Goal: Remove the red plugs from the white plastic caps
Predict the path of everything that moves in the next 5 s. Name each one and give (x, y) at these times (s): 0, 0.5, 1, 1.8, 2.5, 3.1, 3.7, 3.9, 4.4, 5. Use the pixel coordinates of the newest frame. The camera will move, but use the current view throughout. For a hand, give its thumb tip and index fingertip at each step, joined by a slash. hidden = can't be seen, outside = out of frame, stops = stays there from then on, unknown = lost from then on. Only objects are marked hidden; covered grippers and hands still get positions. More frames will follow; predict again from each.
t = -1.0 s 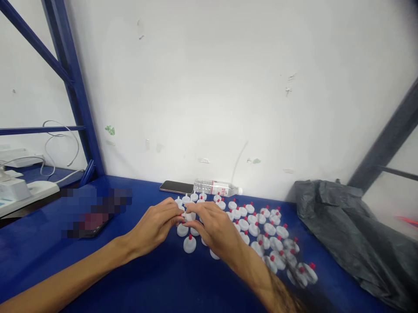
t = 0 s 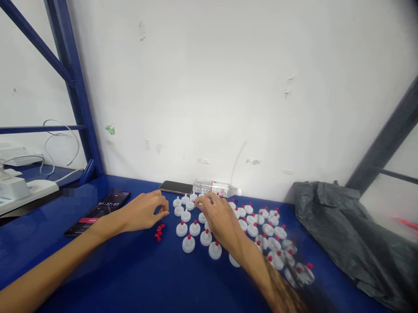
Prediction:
white plastic cap: (185, 216) (185, 216) (185, 216) (185, 216) (186, 212) (180, 215) (181, 214) (182, 216) (179, 219) (169, 198)
left hand: (168, 211)/(163, 217) (158, 218)/(153, 224) (156, 223)/(150, 230) (166, 196)/(166, 202) (175, 208)/(183, 208) (178, 216)/(185, 215) (177, 216)/(184, 214) (175, 217)/(182, 216) (171, 219)/(179, 223) (166, 195)/(165, 198)
right hand: (202, 205)/(196, 204) (196, 212)/(193, 208) (194, 217)/(191, 207) (195, 215)/(187, 211) (192, 216)/(184, 214) (188, 222)/(183, 224) (186, 223)/(175, 217) (181, 224)/(180, 202) (181, 227)/(172, 211) (192, 212)/(186, 207)

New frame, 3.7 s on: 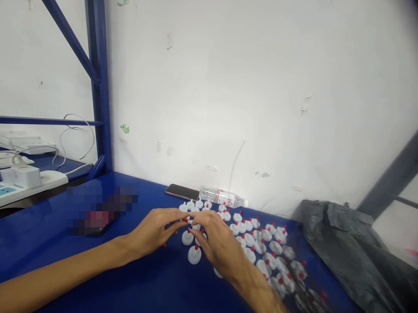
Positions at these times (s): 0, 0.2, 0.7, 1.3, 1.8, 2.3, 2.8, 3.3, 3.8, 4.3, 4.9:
white plastic cap: (194, 222) (195, 224) (191, 227) (179, 202) (173, 216) hidden hidden hidden hidden (172, 215) (172, 215)
white plastic cap: (185, 217) (185, 217) (185, 217) (185, 217) (185, 217) (189, 220) (194, 223) (193, 228) (192, 226) (190, 227) (163, 210)
left hand: (185, 223)/(192, 222) (183, 223)/(190, 223) (180, 225)/(186, 230) (175, 199)/(174, 202) (171, 212)/(170, 216) (170, 225)/(167, 228) (183, 222)/(187, 218) (184, 226)/(191, 226) (181, 223)/(178, 232) (182, 225)/(173, 242) (166, 201)/(154, 211)
right hand: (196, 232)/(187, 224) (191, 232)/(192, 208) (190, 236)/(183, 217) (202, 220)/(196, 215) (189, 224)/(183, 218) (182, 219)/(180, 218) (200, 230)/(186, 217) (194, 237)/(186, 218) (194, 235)/(184, 218) (199, 238)/(180, 230) (207, 200)/(206, 204)

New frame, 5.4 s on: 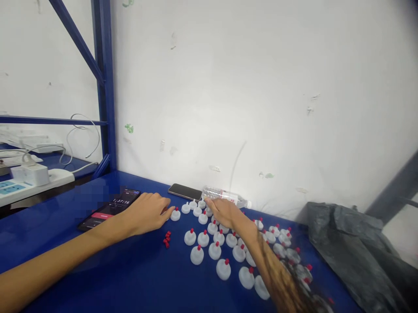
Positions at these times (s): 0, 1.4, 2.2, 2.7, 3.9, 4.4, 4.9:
white plastic cap: (202, 203) (202, 203) (202, 203) (202, 203) (202, 203) (201, 208) (194, 214)
left hand: (173, 208)/(161, 217) (187, 229)/(185, 227) (187, 228)/(188, 226) (186, 226)/(182, 237) unknown
right hand: (206, 199)/(211, 215) (199, 237)/(192, 230) (199, 237)/(189, 225) (196, 237)/(186, 230) (215, 199)/(212, 206) (197, 210)/(195, 209) (195, 223)/(187, 206)

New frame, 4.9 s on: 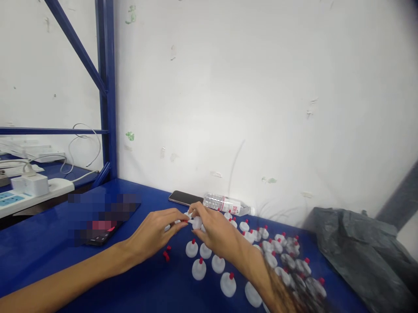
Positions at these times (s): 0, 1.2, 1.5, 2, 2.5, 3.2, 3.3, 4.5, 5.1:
white plastic cap: (196, 223) (187, 228) hidden hidden hidden hidden hidden hidden hidden
white plastic cap: (200, 221) (200, 221) (200, 221) (200, 221) (200, 221) (200, 221) (200, 221) (190, 216) (185, 222)
left hand: (185, 223)/(188, 223) (184, 223)/(176, 236) (182, 216)/(172, 231) (179, 214)/(183, 214) (173, 245)/(168, 246) (169, 247)/(167, 250) (170, 246)/(168, 250) (186, 212)/(185, 221) (185, 216)/(177, 232)
right hand: (197, 233)/(188, 215) (198, 236)/(182, 230) (200, 216)/(193, 213) (198, 226)/(195, 226) (203, 212)/(200, 212) (201, 215)/(199, 211) (201, 215)/(199, 211) (192, 222)/(193, 219) (198, 228)/(184, 231)

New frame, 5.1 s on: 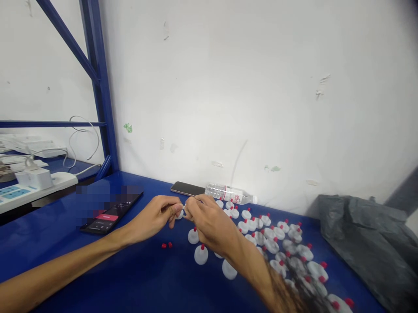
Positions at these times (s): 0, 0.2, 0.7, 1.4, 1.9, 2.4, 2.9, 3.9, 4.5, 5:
white plastic cap: (185, 210) (184, 212) (209, 193) hidden hidden hidden hidden hidden hidden hidden
white plastic cap: (196, 202) (196, 202) (196, 202) (196, 202) (196, 202) (200, 199) (206, 223) (193, 223) (176, 225) (176, 224)
left hand: (185, 205)/(178, 221) (186, 208)/(178, 224) (176, 237)/(165, 239) (174, 235)/(176, 239) (179, 219)/(181, 223) (182, 208)/(186, 209) (194, 216)/(193, 218) (187, 220)/(185, 232) (177, 214)/(173, 218) (172, 237)/(166, 243)
right hand: (199, 216)/(185, 219) (197, 219)/(184, 220) (215, 194)/(206, 190) (208, 201)/(204, 202) (201, 202)/(197, 202) (195, 199)/(195, 196) (201, 229)/(200, 222) (192, 229)/(189, 232) (198, 207)/(193, 206) (192, 205)/(191, 200)

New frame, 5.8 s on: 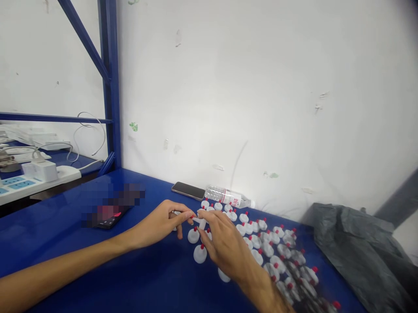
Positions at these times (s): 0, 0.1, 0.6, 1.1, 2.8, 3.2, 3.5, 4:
white plastic cap: (202, 220) (202, 221) (198, 223) (194, 224) hidden hidden hidden hidden
pile of white caps with red plugs: (260, 247) (260, 247) (260, 247) (260, 247) (248, 249) (244, 249) stops
left hand: (195, 213)/(194, 224) (195, 213)/(194, 223) (193, 215)/(189, 232) (191, 218)/(180, 233) unknown
right hand: (203, 231)/(196, 217) (203, 230)/(196, 214) (204, 231)/(193, 229) (203, 233)/(190, 235) (272, 208)/(253, 211) (260, 209)/(247, 208) (259, 210)/(245, 209) (267, 209)/(250, 208)

